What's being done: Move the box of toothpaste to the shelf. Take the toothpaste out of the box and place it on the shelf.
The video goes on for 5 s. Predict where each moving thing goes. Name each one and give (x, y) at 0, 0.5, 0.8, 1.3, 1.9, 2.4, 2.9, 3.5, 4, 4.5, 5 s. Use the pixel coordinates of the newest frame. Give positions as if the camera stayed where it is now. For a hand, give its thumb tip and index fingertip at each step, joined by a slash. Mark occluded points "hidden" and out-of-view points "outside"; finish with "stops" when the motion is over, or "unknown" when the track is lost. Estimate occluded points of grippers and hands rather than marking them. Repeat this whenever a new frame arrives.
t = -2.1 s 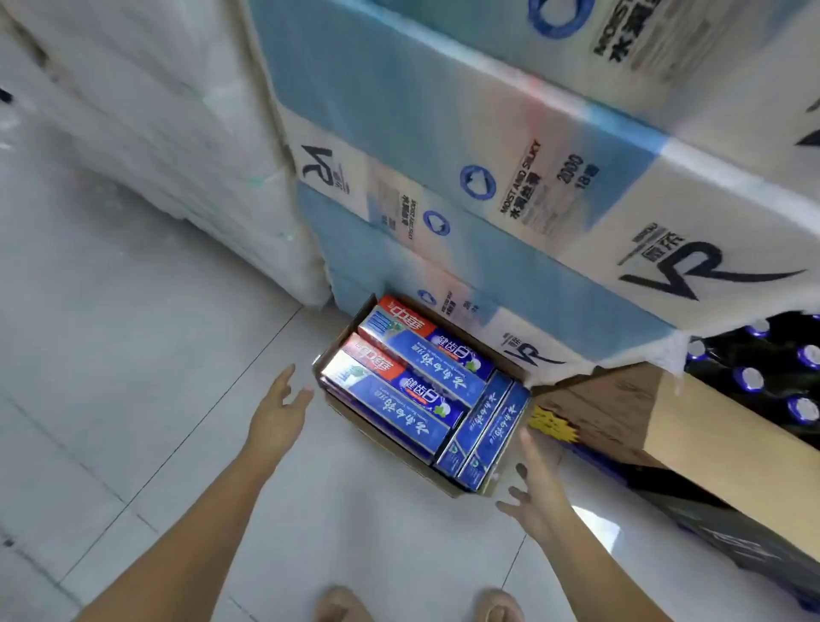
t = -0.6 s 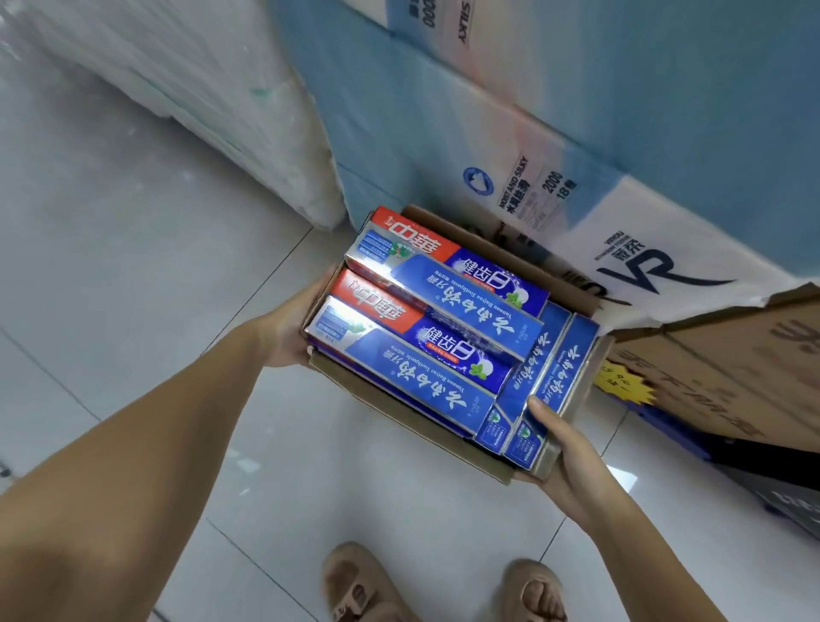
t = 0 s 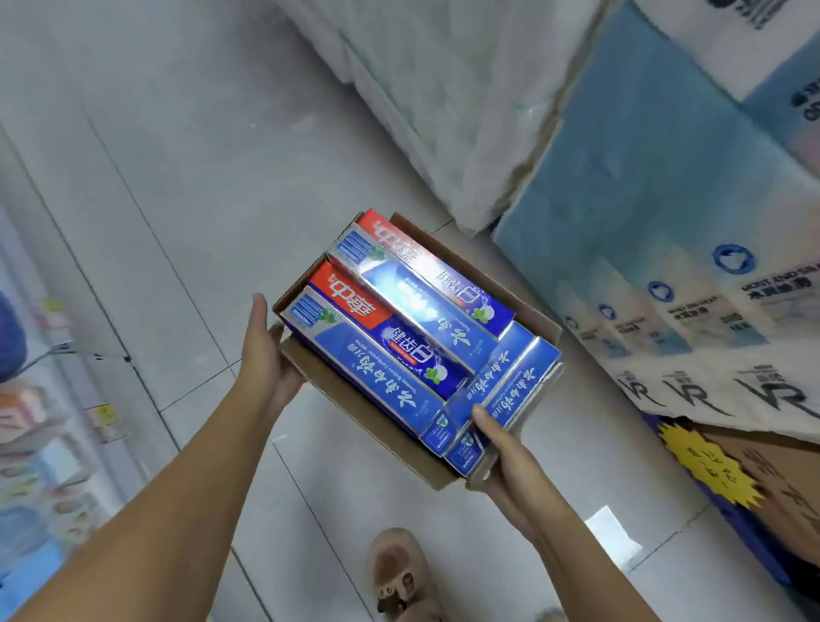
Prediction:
cardboard box of toothpaste: (418, 346) (239, 223) (209, 171) (172, 87) outside outside outside outside outside outside outside
pair of blue Yunnan Baiyao toothpaste boxes: (391, 331) (207, 206) (175, 153) (135, 76) outside outside outside outside outside outside outside
red and blue Zhonghua toothpaste box: (438, 272) (261, 163) (227, 112) (181, 36) outside outside outside outside outside outside outside
red and blue Zhonghua toothpaste box: (388, 328) (212, 214) (184, 165) (143, 92) outside outside outside outside outside outside outside
left hand: (262, 293)/(306, 311) (207, 311)/(260, 305) (183, 243)/(216, 240) (170, 135)/(195, 149) outside outside outside outside outside outside unknown
right hand: (471, 413)/(464, 404) (287, 298)/(281, 291) (271, 241)/(265, 236) (252, 98)/(255, 96) outside outside outside outside outside outside outside

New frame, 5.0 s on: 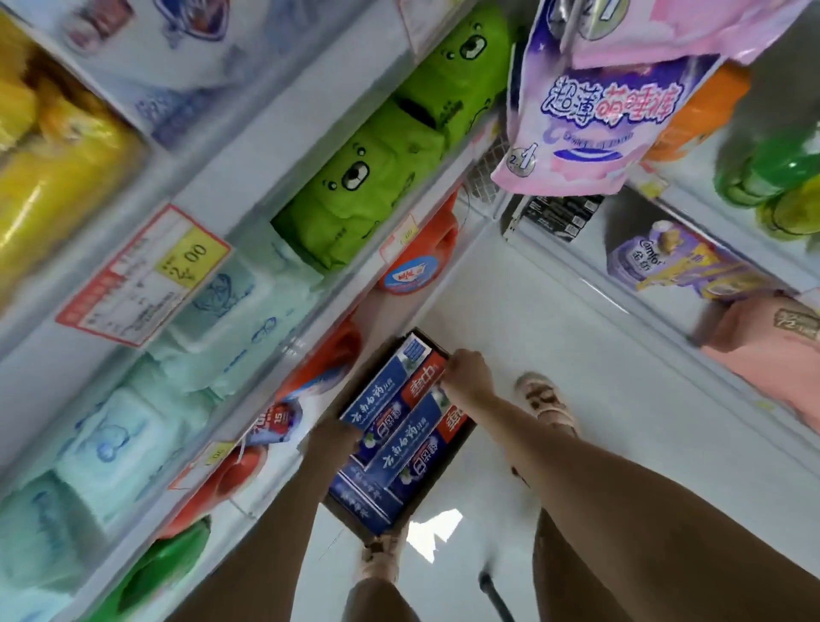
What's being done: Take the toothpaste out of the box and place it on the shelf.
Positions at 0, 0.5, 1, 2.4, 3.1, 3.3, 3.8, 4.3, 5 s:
cardboard box of toothpaste: (397, 433) (380, 437) stops
pair of blue Yunnan Baiyao toothpaste boxes: (400, 413) (403, 402) (364, 427) hidden hidden hidden hidden hidden hidden
red and blue Zhonghua toothpaste box: (429, 451) (439, 432) stops
right hand: (445, 371)/(444, 375) (454, 365)/(453, 361) (415, 375)/(392, 347) unknown

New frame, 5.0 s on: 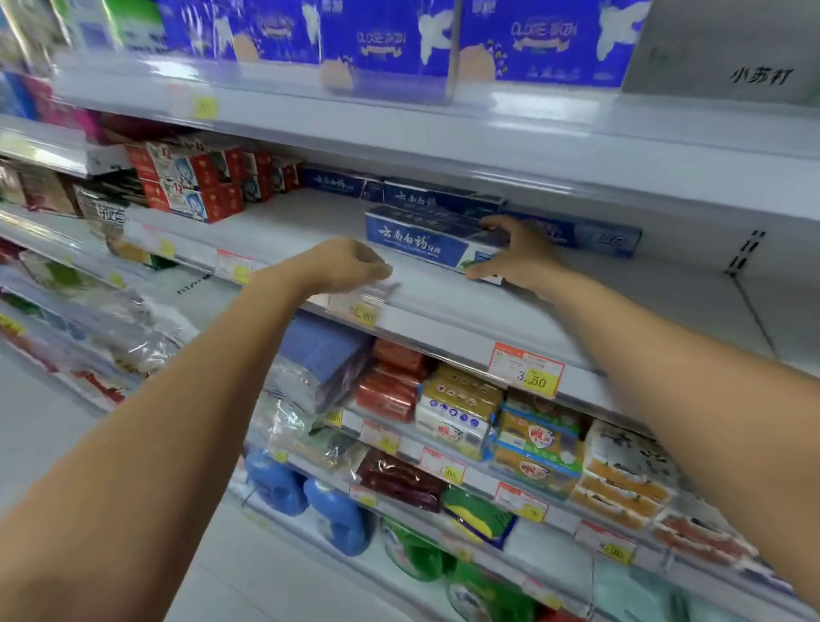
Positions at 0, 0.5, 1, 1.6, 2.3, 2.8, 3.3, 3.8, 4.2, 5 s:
pair of blue Yunnan Baiyao toothpaste boxes: (436, 240) (378, 206) (378, 201) (373, 196) hidden hidden hidden hidden hidden hidden
left hand: (391, 269)/(382, 270) (371, 246)/(359, 244) (364, 248)/(354, 235) (356, 246)/(347, 246) outside outside outside outside outside outside
right hand: (464, 275)/(480, 225) (440, 231)/(461, 211) (440, 230)/(462, 207) (443, 228)/(459, 198) outside outside outside outside outside outside

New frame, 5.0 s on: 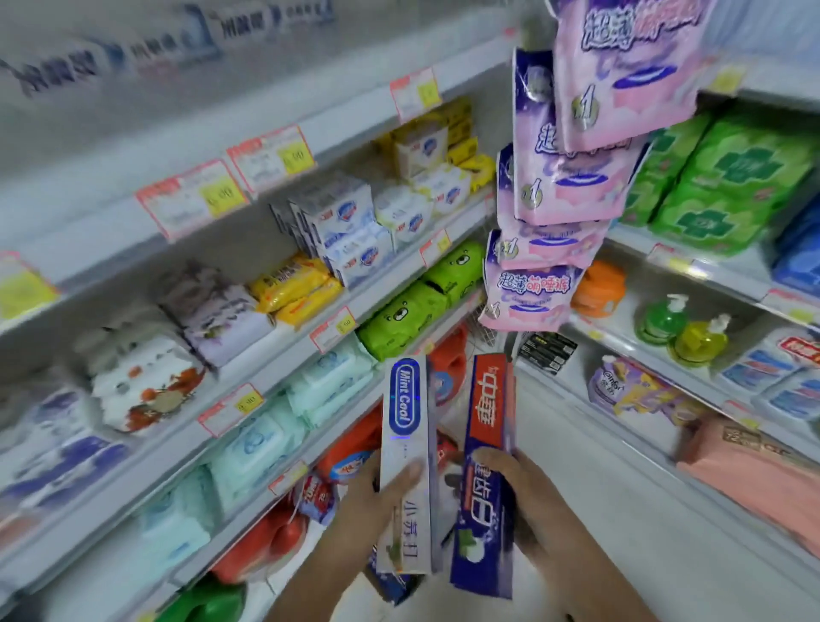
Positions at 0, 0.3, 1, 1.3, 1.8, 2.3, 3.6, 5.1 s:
white Mint Cool toothpaste box: (409, 464) (357, 433) outside outside hidden hidden hidden outside
red and blue Zhonghua toothpaste box: (487, 472) (498, 434) (320, 207) outside outside outside outside outside
left hand: (431, 459)/(419, 444) (371, 464)/(367, 446) unknown
right hand: (460, 466)/(463, 451) (456, 432)/(450, 417) unknown

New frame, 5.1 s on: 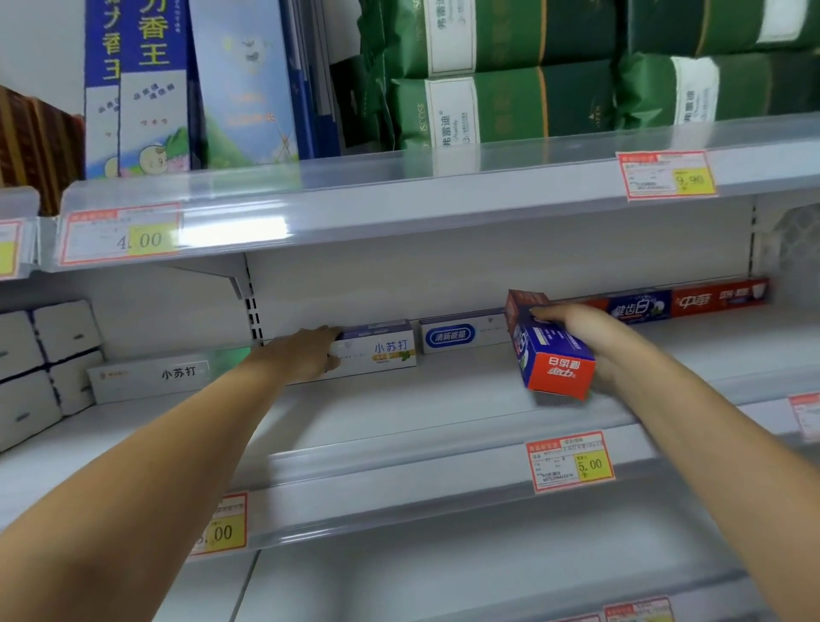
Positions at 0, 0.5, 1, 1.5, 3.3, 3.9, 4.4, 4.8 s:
red and blue Zhonghua toothpaste box: (547, 344) (609, 323) (691, 313) (687, 335) (622, 316) (612, 316) (619, 315) (722, 336)
left hand: (336, 359)/(343, 332) (614, 341)/(575, 343) (690, 315)/(669, 351) (658, 359)/(628, 331) (604, 317)/(607, 301) (594, 325)/(590, 307) (601, 320)/(601, 291) outside
right hand: (526, 315)/(530, 328) (599, 305)/(606, 294) (751, 268)/(735, 274) (720, 282)/(728, 304) (787, 326)/(811, 337) (783, 326)/(807, 341) outside outside

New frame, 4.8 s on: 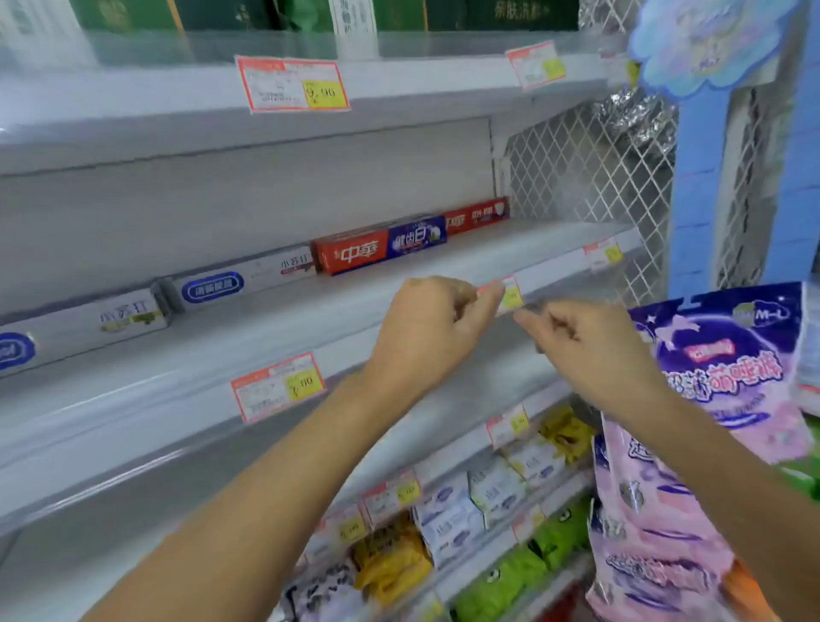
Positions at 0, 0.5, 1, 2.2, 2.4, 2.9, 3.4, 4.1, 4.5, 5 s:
left hand: (499, 279)/(465, 332) outside outside outside outside outside outside outside outside (549, 553)/(571, 571)
right hand: (516, 312)/(549, 352) outside outside outside outside outside outside outside outside (597, 604)/(589, 597)

